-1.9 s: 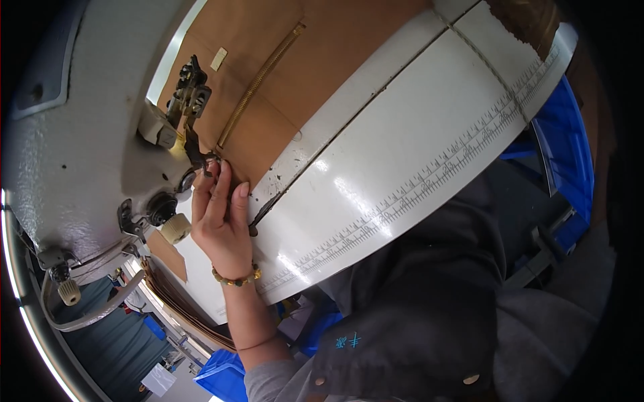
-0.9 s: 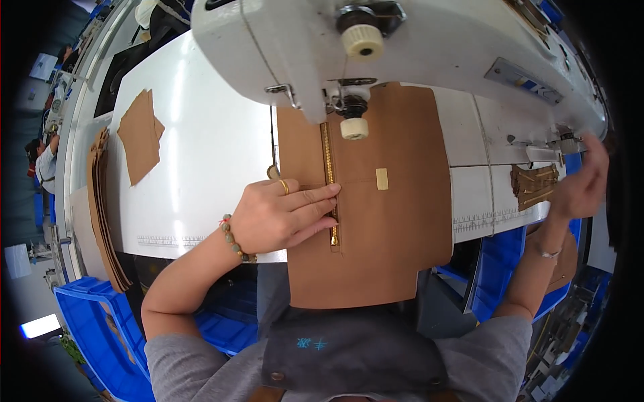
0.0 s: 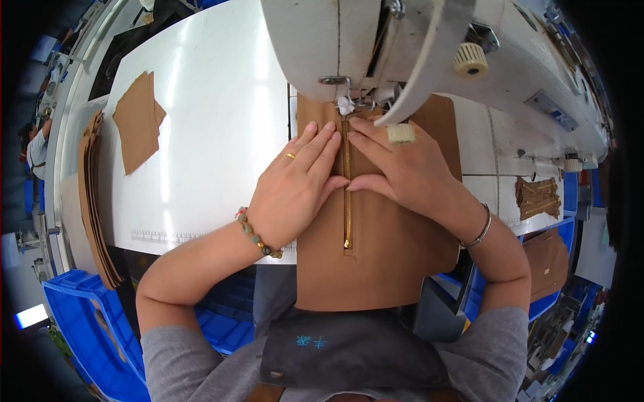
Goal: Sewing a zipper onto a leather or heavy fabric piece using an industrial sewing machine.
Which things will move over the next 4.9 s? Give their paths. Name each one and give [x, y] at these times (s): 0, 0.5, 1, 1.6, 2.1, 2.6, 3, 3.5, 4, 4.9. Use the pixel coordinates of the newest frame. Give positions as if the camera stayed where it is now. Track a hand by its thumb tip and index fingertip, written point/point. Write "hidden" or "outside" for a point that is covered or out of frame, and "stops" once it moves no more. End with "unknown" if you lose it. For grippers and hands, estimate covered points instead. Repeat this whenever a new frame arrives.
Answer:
brown fabric panel with gold zipper: [374, 201] [376, 194] [374, 190] [370, 190] [377, 187] [378, 178] [373, 184] [375, 182] [389, 184] [389, 180]
left hand: [336, 180]/[335, 131] [345, 180]/[342, 134] [347, 179]/[342, 136] [348, 177]/[345, 134] [343, 168]/[342, 130] [275, 206]/[274, 183] [322, 247]/[330, 235] [326, 246]/[330, 236] [347, 255]/[344, 256] [351, 260]/[343, 267]
right hand: [353, 187]/[358, 142] [355, 189]/[355, 129] [360, 187]/[365, 119] [360, 183]/[362, 126] [356, 216]/[359, 147] [371, 282]/[354, 242] [395, 276]/[368, 238] [395, 275]/[368, 238] [495, 165]/[484, 148] [463, 159]/[449, 145]

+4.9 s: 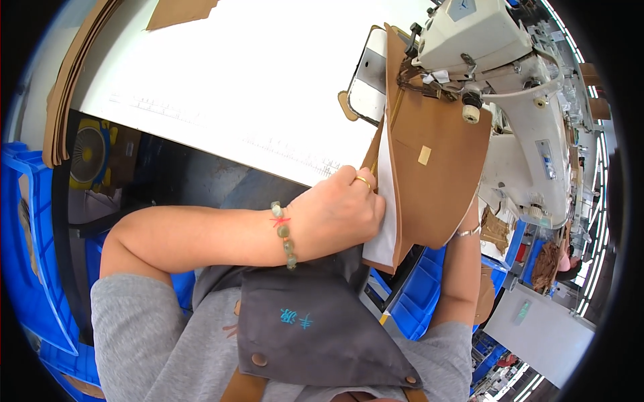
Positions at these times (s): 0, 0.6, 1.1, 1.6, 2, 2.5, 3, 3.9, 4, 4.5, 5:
brown fabric panel with gold zipper: [421, 149] [422, 151] [414, 153] [396, 155] [399, 155] [394, 153] [394, 155] [398, 145] [398, 146] [402, 137] [406, 119]
left hand: [353, 208]/[347, 211] [345, 209]/[346, 206] [339, 212]/[341, 205] [297, 205]/[317, 195] [346, 165]/[370, 125] [350, 164]/[384, 96] [350, 166]/[384, 101] [346, 177]/[375, 118] [347, 178]/[378, 118] [356, 161]/[381, 108] [371, 134]/[384, 87]
right hand: [459, 169]/[449, 155] [394, 217]/[401, 196] [435, 219]/[444, 203] [355, 223]/[359, 194] [353, 226]/[359, 200] [364, 164]/[385, 116] [367, 167]/[386, 120] [366, 175]/[387, 136] [363, 182]/[386, 136] [368, 170]/[391, 120] [378, 141]/[398, 105]

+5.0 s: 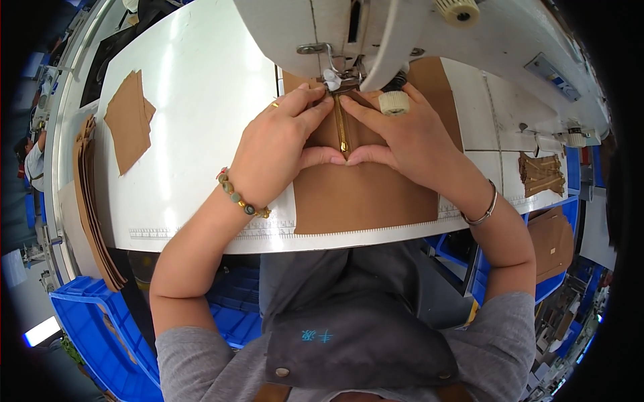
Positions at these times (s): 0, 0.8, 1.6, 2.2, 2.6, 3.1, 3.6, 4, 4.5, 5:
brown fabric panel with gold zipper: [368, 121] [371, 121] [370, 119] [367, 90] [362, 87] [358, 81] [365, 87] stops
left hand: [339, 161]/[326, 102] [335, 194]/[327, 140] [335, 192]/[335, 140] [334, 149]/[328, 101] [282, 120]/[307, 102] [287, 114]/[286, 101] [322, 131]/[326, 119] [310, 141]/[310, 133] [287, 127]/[284, 111] [337, 175]/[332, 117]
right hand: [350, 162]/[353, 109] [357, 176]/[356, 148] [358, 175]/[351, 143] [352, 144]/[350, 110] [350, 192]/[339, 167] [380, 125]/[387, 120] [377, 123]/[385, 119] [372, 131]/[370, 123] [353, 142]/[339, 118] [367, 130]/[363, 114]

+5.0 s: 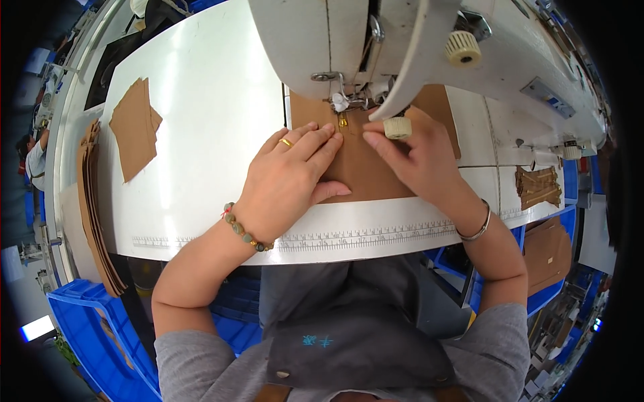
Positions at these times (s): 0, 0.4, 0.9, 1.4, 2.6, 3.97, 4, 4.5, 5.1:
brown fabric panel with gold zipper: [367, 109] [366, 108] [366, 103] [368, 104] [366, 103] [397, 156] [397, 156] [395, 152] [395, 150]
left hand: [340, 190]/[336, 135] [341, 189]/[336, 135] [341, 169]/[336, 119] [340, 165]/[335, 117] [347, 168]/[334, 123] [355, 188]/[332, 133] [355, 188]/[332, 133] [352, 177]/[331, 125] [354, 174]/[330, 124]
right hand: [370, 148]/[366, 132] [368, 148]/[361, 125] [357, 151]/[351, 123] [356, 145]/[346, 116] [369, 138]/[364, 111] [355, 160]/[357, 134] [356, 159]/[358, 134] [356, 149]/[360, 129] [354, 146]/[355, 121]

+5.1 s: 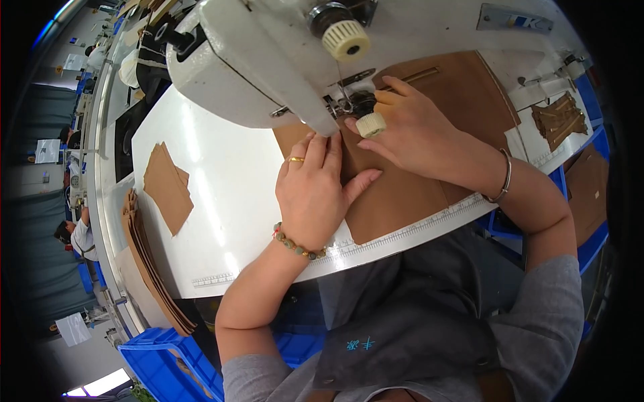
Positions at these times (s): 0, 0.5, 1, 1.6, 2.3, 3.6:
brown fabric panel with gold zipper: [402, 136] [401, 129] [403, 129] [399, 120] [399, 117] [415, 213]
left hand: [372, 172]/[334, 134] [371, 170]/[330, 134] [371, 171]/[331, 134] [328, 156]/[311, 179] [358, 199]/[349, 165] [385, 293]/[399, 268]
right hand: [363, 145]/[355, 122] [364, 80]/[383, 76] [371, 97]/[402, 87] [300, 243]/[284, 160] [253, 273]/[233, 221] [496, 257]/[503, 261]

